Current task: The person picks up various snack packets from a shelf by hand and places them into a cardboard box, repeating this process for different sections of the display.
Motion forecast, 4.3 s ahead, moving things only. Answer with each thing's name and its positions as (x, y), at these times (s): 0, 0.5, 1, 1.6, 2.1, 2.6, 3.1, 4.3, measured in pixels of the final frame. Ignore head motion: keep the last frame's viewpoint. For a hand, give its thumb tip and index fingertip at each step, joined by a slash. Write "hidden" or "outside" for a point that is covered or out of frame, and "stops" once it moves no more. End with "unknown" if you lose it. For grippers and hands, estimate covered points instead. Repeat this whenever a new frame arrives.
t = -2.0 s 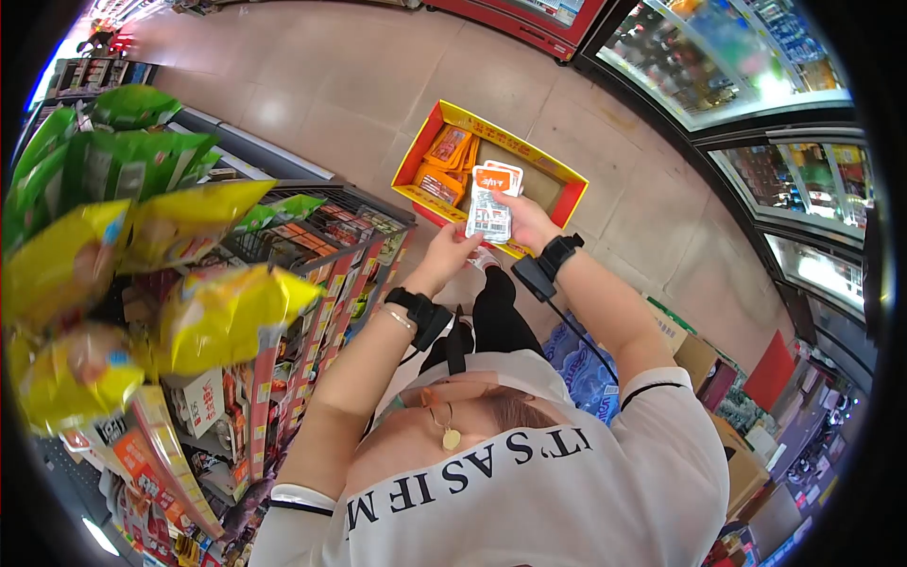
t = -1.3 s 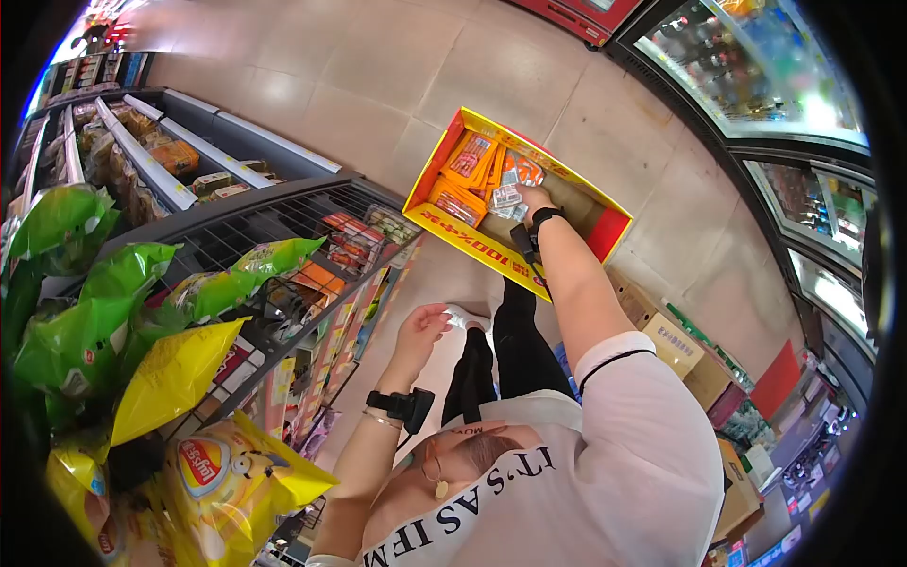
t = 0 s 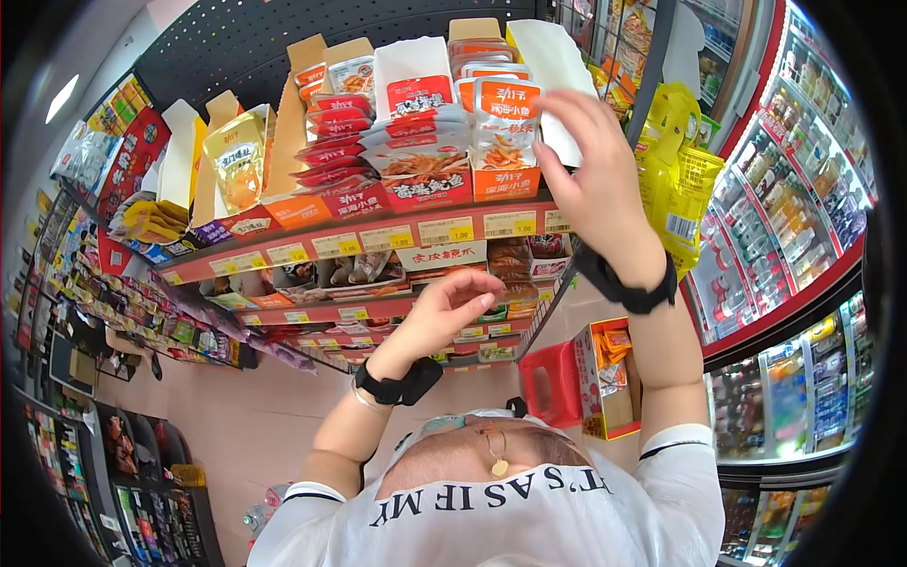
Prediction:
orange and silver snack packets: (506, 125) (507, 127) (502, 123) (558, 167) (479, 253) (481, 255) (532, 306) (625, 378)
orange and silver snack packets: hidden hidden hidden (486, 121) (486, 121) (496, 126) (588, 242) (629, 387)
left hand: (491, 299)/(499, 286) (467, 261)/(475, 249) (477, 253)/(486, 240) (484, 253)/(500, 198) (481, 274)/(499, 258) (479, 276)/(491, 255) (531, 322)/(550, 297) (620, 387)/(610, 394)
right hand: (548, 148)/(548, 108) (524, 119)/(534, 85) (517, 111)/(528, 77) (601, 118)/(610, 116) (515, 97)/(525, 61) (507, 115)/(523, 84) (619, 245)/(633, 227) (625, 382)/(621, 380)

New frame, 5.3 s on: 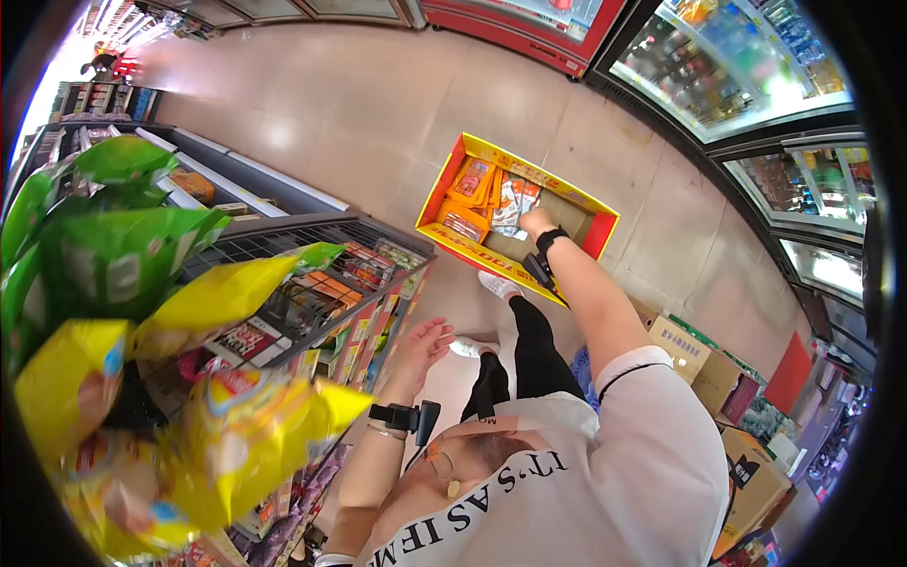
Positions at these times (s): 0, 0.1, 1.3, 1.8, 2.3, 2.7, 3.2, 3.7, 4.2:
orange and silver snack packets: hidden hidden (124, 535) outside hidden outside outside outside (456, 420)
orange and silver snack packets: hidden hidden hidden hidden outside outside hidden outside (466, 340)
left hand: (435, 327)/(443, 320) (429, 331)/(437, 323) outside outside outside outside outside/(231, 560) outside/(279, 532) (466, 386)/(479, 364)

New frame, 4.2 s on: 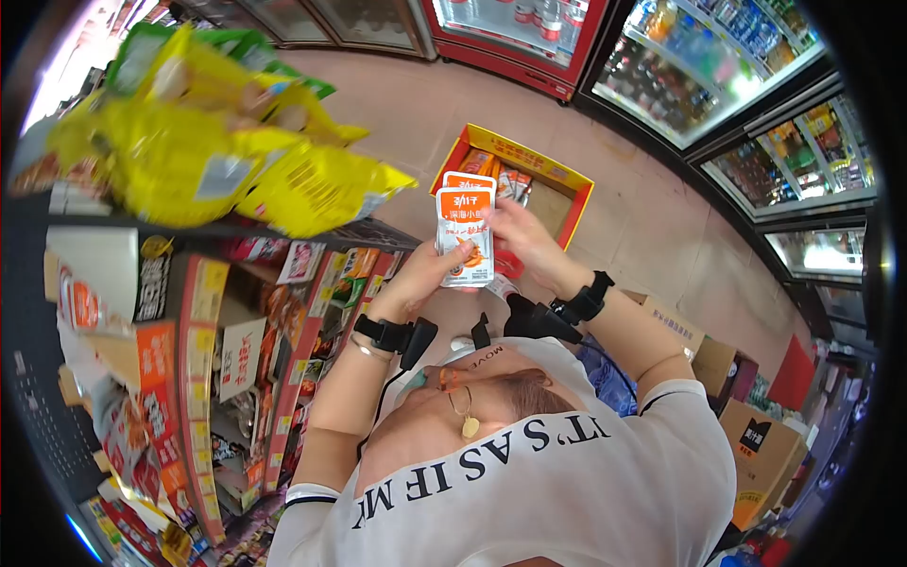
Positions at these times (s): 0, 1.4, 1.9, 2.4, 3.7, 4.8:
orange and silver snack packets: (465, 234) (501, 220) hidden hidden hidden hidden
orange and silver snack packets: (471, 206) (503, 221) hidden hidden hidden hidden
orange and silver snack packet: (99, 348) (99, 348) (99, 348) (99, 348) (85, 470) (184, 451)
left hand: (471, 242)/(481, 241) (434, 277)/(437, 278) (393, 265)/(393, 253) (253, 435)/(244, 401) (170, 457)/(146, 397) (182, 451)/(179, 418)
right hand: (490, 203)/(476, 203) (513, 229)/(516, 227) (487, 231)/(486, 224) (224, 422)/(208, 417) unknown

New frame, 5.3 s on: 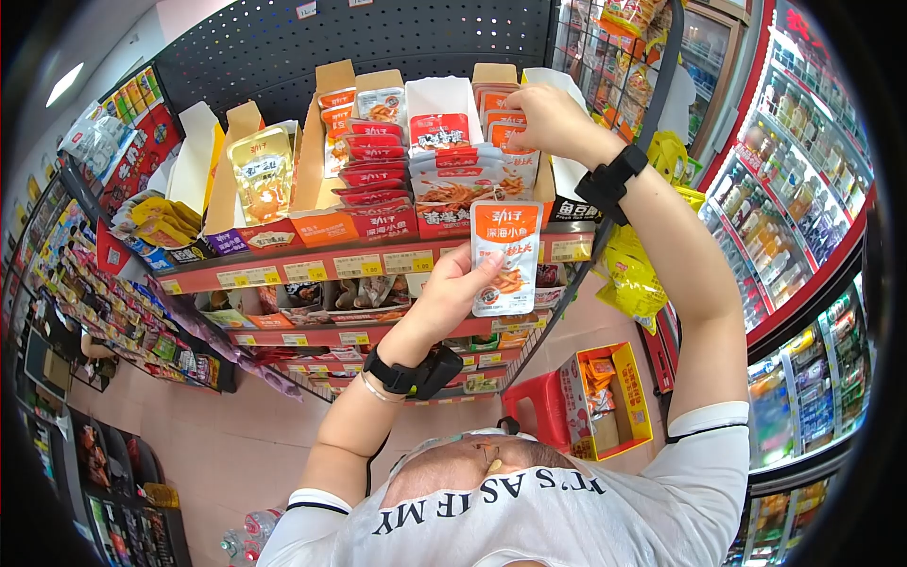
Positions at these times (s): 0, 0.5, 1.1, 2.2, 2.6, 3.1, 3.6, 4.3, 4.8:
orange and silver snack packet: (505, 258) (526, 258) (564, 253) (626, 394) (604, 410) (596, 419) (584, 410) (584, 410) hidden
orange and silver snack packets: (512, 145) (534, 142) (610, 214) (655, 388) (624, 404) (607, 416) (600, 401) (620, 391) hidden
left hand: (498, 254)/(511, 247) (521, 255)/(531, 246) (548, 269)/(556, 248) (628, 396)/(628, 386) (612, 406)/(614, 383) (583, 396)/(582, 387) (570, 394)/(570, 390) (571, 368)/(575, 364) (529, 332)/(534, 328)
right hand: (518, 137)/(514, 111) (554, 125)/(566, 113) (648, 227)/(657, 211) (651, 388)/(650, 375) (618, 397)/(616, 392) (608, 408)/(605, 408) (601, 399)/(605, 406) (604, 407)/(603, 409) (551, 355)/(550, 343)

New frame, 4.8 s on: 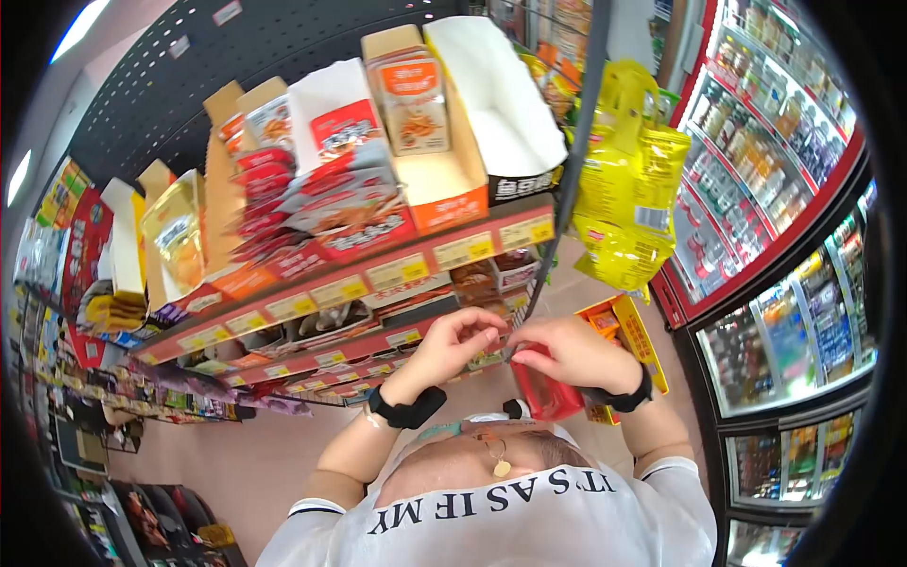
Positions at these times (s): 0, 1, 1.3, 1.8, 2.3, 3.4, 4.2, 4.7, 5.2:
orange and silver snack packets: (414, 102) (405, 100) (406, 101) (408, 97) (411, 92) (432, 93) (472, 324) (449, 312) (395, 315)
orange and silver snack packets: hidden hidden hidden hidden hidden (331, 109) (331, 109) (331, 109) (388, 85)
left hand: (497, 328)/(504, 320) (428, 326)/(437, 308) (431, 299)/(441, 281) (436, 291)/(443, 275) (440, 290)/(447, 275) (445, 276)/(446, 231) (466, 372)/(490, 291) (458, 358)/(466, 311) (414, 356)/(415, 314)
right hand: (525, 354)/(522, 339) (424, 84)/(408, 62) (417, 81)/(413, 70) (405, 62)/(404, 50) (413, 76)/(408, 66) (448, 31)/(448, 17) (451, 267)/(458, 253) (403, 220)/(446, 203) (411, 56)/(383, 43)

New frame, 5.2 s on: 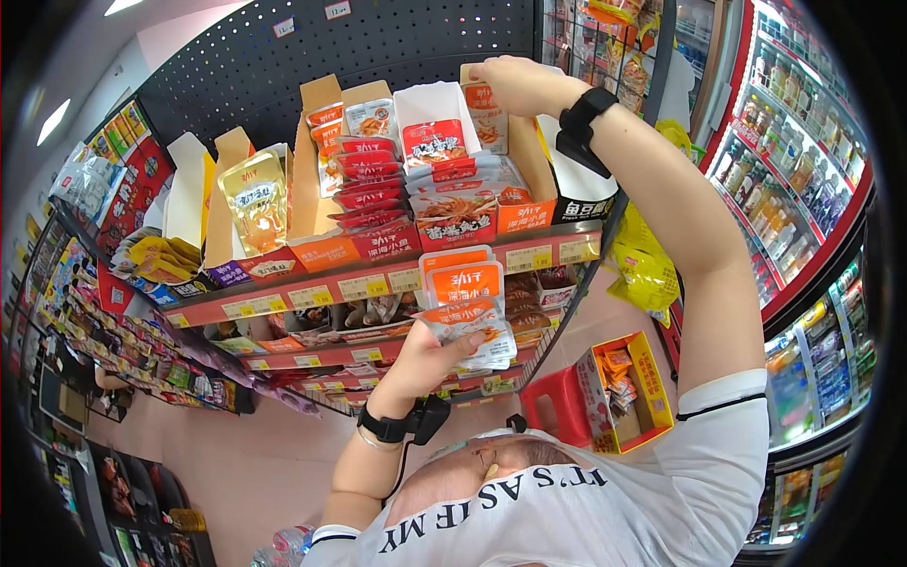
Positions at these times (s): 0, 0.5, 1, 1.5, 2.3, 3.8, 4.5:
orange and silver snack packets: (466, 308) (468, 309) (475, 309) (471, 311) (511, 312) (640, 395) (621, 389)
orange and silver snack packets: (485, 115) (493, 150) (508, 190) (506, 191) (619, 189) (651, 388) (628, 384)
left hand: (484, 341)/(488, 306) (486, 341)/(489, 310) (492, 340)/(493, 309) (486, 340)/(487, 311) (523, 343)/(529, 311) (635, 402)/(627, 389) (545, 408)/(543, 407)
right hand: (502, 95)/(479, 78) (507, 143)/(505, 135) (526, 209)/(516, 185) (505, 195)/(502, 184) (643, 192)/(630, 157) (644, 395)/(641, 390) (620, 386)/(620, 397)

